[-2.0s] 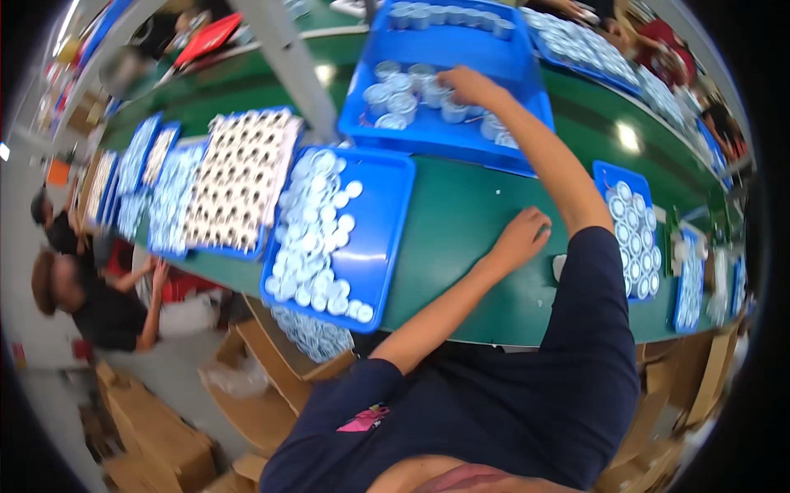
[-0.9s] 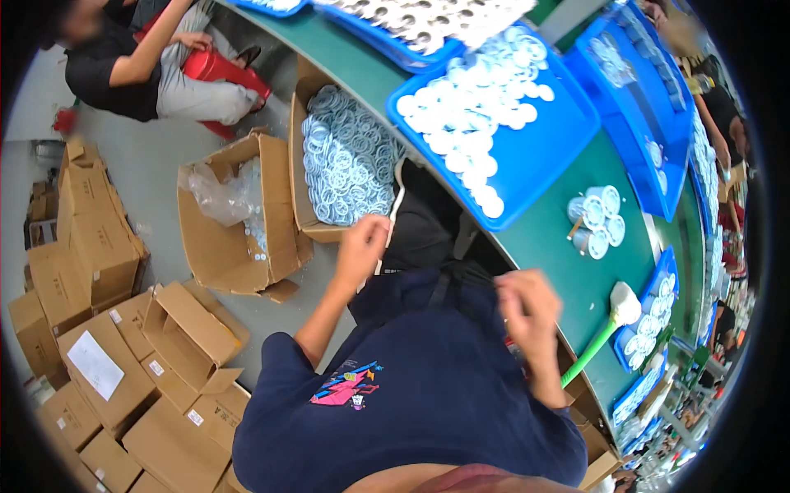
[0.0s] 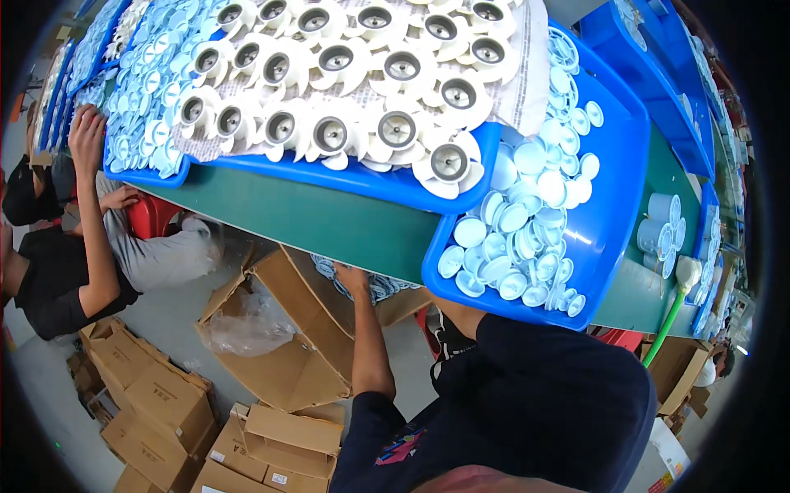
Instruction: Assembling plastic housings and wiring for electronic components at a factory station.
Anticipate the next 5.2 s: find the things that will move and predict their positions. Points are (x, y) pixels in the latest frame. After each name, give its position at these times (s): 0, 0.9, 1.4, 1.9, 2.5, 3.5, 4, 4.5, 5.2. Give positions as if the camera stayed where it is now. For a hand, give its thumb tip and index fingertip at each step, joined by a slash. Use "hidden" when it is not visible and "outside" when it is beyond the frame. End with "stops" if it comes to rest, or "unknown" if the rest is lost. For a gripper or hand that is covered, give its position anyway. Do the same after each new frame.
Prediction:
bunch of light blue plastic rings: hidden (373, 264) (383, 263) (382, 269) (348, 260) (425, 390) (598, 80) (575, 78) (538, 91)
left hand: (354, 252)/(333, 253) (347, 250)/(332, 251) (362, 248)/(353, 246) (363, 254)/(353, 253) (350, 273)/(333, 273) (522, 399)/(417, 476) (638, 126)/(612, 73) (601, 124)/(596, 89) (587, 164)/(592, 143)

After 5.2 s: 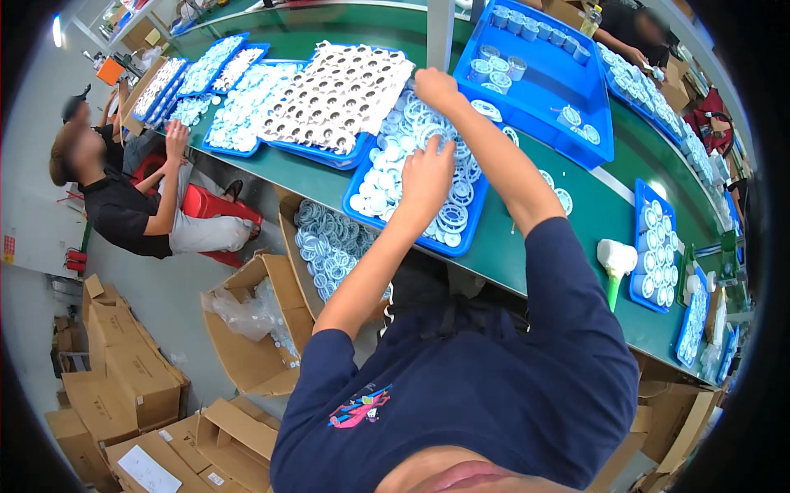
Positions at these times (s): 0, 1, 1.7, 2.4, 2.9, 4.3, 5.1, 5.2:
light blue cylindrical housing with wire: hidden (543, 223) (543, 238) (530, 249) (527, 250) (527, 256) (535, 264) (535, 266)
light blue slotted ring cover: hidden hidden hidden hidden hidden (559, 261) (544, 266) (538, 264)
small round white cap: hidden hidden hidden hidden (536, 247) (528, 254) (534, 264) (536, 266)
left hand: (450, 162)/(448, 148) (527, 267)/(530, 227) (544, 257)/(532, 224) (535, 264)/(524, 227) (527, 267)/(523, 234) (527, 273)/(522, 238) (529, 283)/(528, 245) (526, 284)/(530, 246)
right hand: (419, 87)/(420, 85) (534, 238)/(546, 230) (495, 250)/(489, 230) (412, 215)/(414, 199) (534, 261)/(540, 250) (554, 279)/(566, 245) (545, 286)/(566, 251) (537, 286)/(551, 250)

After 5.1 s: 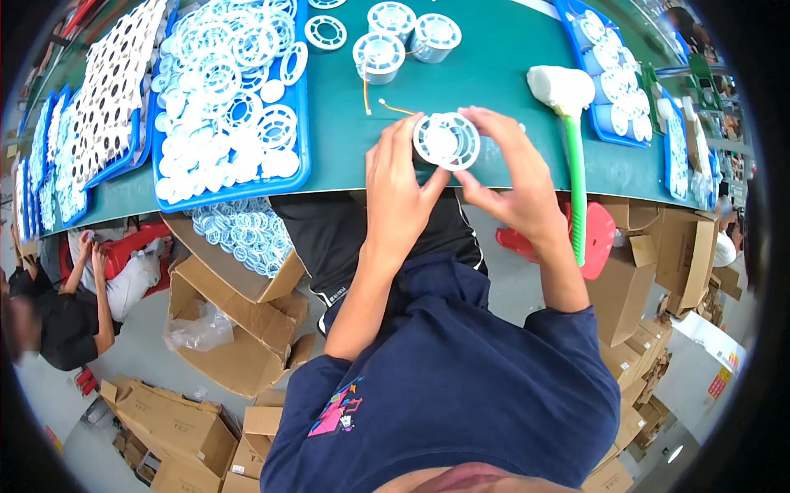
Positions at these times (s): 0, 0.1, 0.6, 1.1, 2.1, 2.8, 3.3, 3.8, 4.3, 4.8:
light blue cylindrical housing with wire: (437, 141) (439, 142) (438, 139) (441, 141) (435, 138) (444, 145) (444, 143) (517, 69) outside (574, 6)
white mallet with green handle: (569, 117) (569, 117) (569, 117) (569, 117) (522, 121) (505, 93) (493, 79) (548, 113) (529, 117) (553, 117)
light blue slotted ring cover: (451, 141) (440, 140) (439, 135) (442, 138) (440, 132) (449, 137) (444, 137) (503, 68) outside hidden
small round white cap: (438, 138) (442, 141) (441, 136) (442, 138) (440, 132) (449, 137) (444, 137) (503, 68) hidden hidden
left hand: (443, 167)/(416, 116) (440, 170)/(418, 117) (440, 169)/(421, 117) (465, 166)/(419, 113) (451, 159)/(398, 97) (461, 164)/(404, 96) (460, 165)/(403, 96) (517, 99)/(486, 39) (570, 15)/outside (426, 128)/(382, 84)
right hand: (466, 166)/(477, 106) (455, 171)/(451, 114) (454, 165)/(452, 110) (454, 165)/(447, 113) (542, 160)/(529, 134) (547, 126)/(531, 95) (535, 123)/(525, 99) (554, 142)/(565, 114) (532, 139)/(546, 113) (479, 122)/(477, 95)

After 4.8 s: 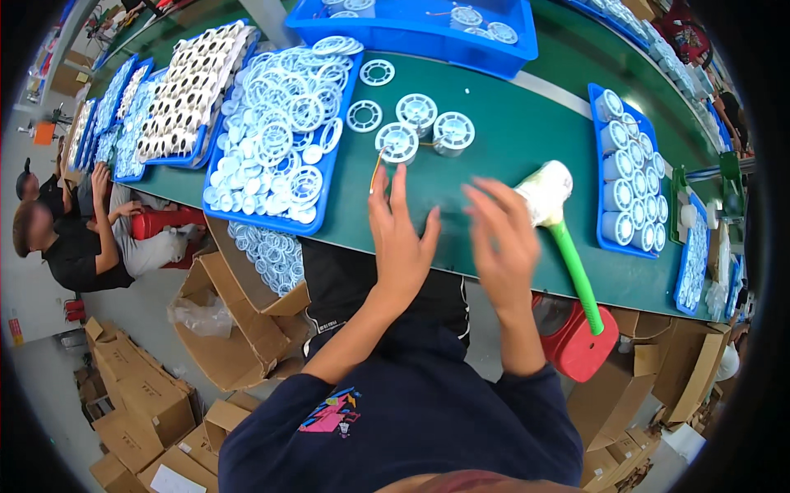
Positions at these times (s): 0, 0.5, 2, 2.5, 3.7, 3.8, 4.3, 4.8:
light blue cylindrical housing with wire: (396, 143) (378, 191) (395, 213) (390, 216) (380, 225) (378, 225) (374, 228) (382, 224)
light blue slotted ring cover: (331, 136) (331, 136) (334, 142) (361, 153) (350, 233) (345, 233) (342, 236) (350, 233)
small round white cap: hidden hidden (344, 225) (338, 225) (334, 238) (333, 237) (302, 248) (319, 243)
left hand: (433, 210)/(400, 166) (412, 206)/(384, 168) (416, 229)/(387, 189) (405, 235)/(382, 194) (402, 245)/(377, 201) (404, 244)/(379, 201) unknown
right hand: (472, 216)/(472, 193) (396, 194)/(385, 175) (365, 159)/(351, 147) (397, 173)/(384, 148) (388, 247)/(380, 198) (382, 244)/(373, 198) (386, 247)/(383, 200) (383, 245)/(382, 202)

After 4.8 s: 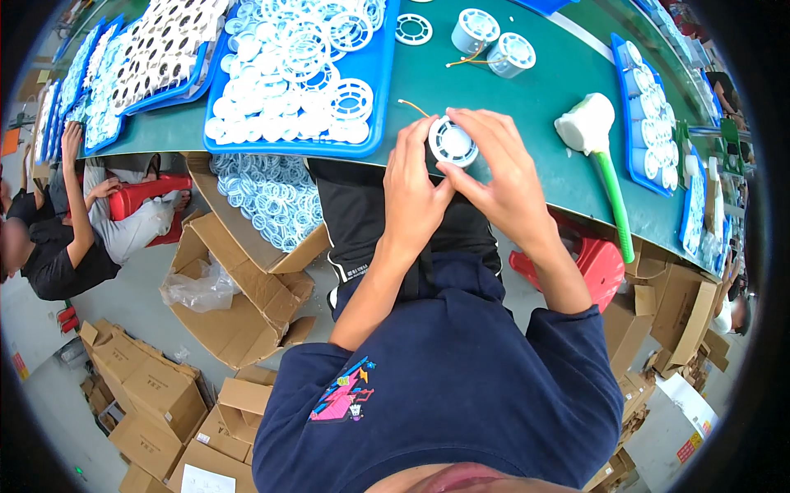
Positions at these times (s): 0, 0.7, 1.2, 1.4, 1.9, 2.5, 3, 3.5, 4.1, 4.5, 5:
light blue cylindrical housing with wire: (452, 142) (456, 140) (496, 138) (499, 138) (493, 138) (499, 141) (590, 97) stops
light blue cylindrical housing with wire: (511, 54) (511, 54) (511, 54) (511, 54) (511, 54) (511, 54) (511, 54) (490, 106) (473, 114) stops
white mallet with green handle: (597, 148) (597, 148) (597, 136) (566, 116) (562, 198) (557, 99) (567, 207) (572, 139) (569, 126) stops
light blue slotted ring cover: (453, 141) (459, 142) (503, 133) (511, 135) (506, 137) (508, 144) (596, 97) stops
small round white cap: (456, 142) (461, 142) (503, 133) (511, 135) (506, 137) (508, 144) (596, 97) stops
left hand: (456, 168)/(434, 119) (476, 165)/(437, 113) (505, 163)/(483, 107) (506, 163)/(479, 104) (496, 168)/(453, 95) (506, 168)/(475, 106) (545, 119)/(516, 62) (487, 129)/(481, 80) (492, 134)/(451, 86) (480, 138)/(451, 94) (477, 139)/(448, 96)
right hand: (448, 167)/(454, 116) (451, 165)/(453, 115) (596, 163)/(612, 145) (585, 147)/(575, 126) (568, 229)/(575, 202) (578, 143)/(575, 110) (564, 229)/(580, 203) (576, 158)/(589, 137) (321, 130)/(308, 113) (482, 105)/(473, 81) (434, 48)/(437, 20)

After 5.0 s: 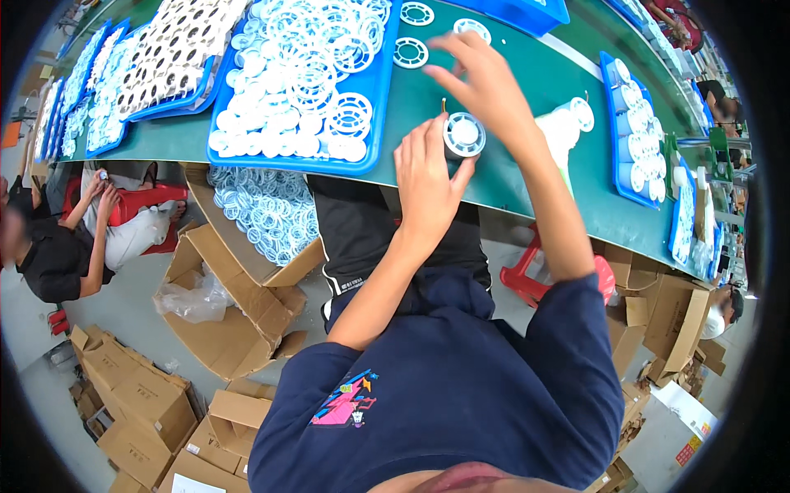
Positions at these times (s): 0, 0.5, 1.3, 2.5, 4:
light blue cylindrical housing with wire: (463, 136) (459, 138) (465, 136) (460, 133) (565, 122)
light blue cylindrical housing with wire: (472, 32) (472, 32) (472, 32) (472, 32) (466, 56)
white mallet with green handle: (558, 148) (558, 148) (558, 148) (515, 195) (535, 143)
light blue slotted ring cover: (410, 52) (474, 129) (466, 134) (465, 130) (568, 121)
small round white cap: (464, 132) (463, 134) (466, 134) (465, 130) (568, 121)
left hand: (469, 158)/(443, 118) (465, 163)/(435, 114) (475, 159)/(444, 111) (467, 163)/(418, 106) (481, 66)/(462, 41)
right hand: (431, 71)/(434, 44) (478, 157)/(479, 108) (461, 157)/(463, 115) (532, 229)/(544, 187) (540, 169)/(548, 137)

